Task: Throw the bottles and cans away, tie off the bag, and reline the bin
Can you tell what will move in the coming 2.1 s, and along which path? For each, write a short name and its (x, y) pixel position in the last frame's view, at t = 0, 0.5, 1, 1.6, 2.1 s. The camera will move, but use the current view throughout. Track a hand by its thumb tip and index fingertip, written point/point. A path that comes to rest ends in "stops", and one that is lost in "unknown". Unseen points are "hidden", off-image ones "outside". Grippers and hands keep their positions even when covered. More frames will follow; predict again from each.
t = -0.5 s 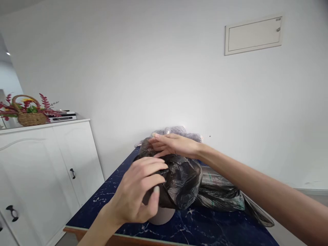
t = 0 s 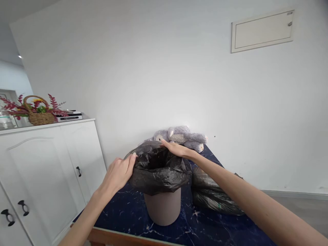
small mauve trash bin: (162, 195) (161, 195) (163, 193) (163, 179) (194, 158)
black plastic bin liner: (158, 169) (156, 173) (161, 175) (161, 164) (193, 147)
right hand: (160, 139)/(159, 148) (172, 148)/(166, 150) (180, 198)/(179, 154) (164, 171)/(167, 163) (193, 150)/(193, 145)

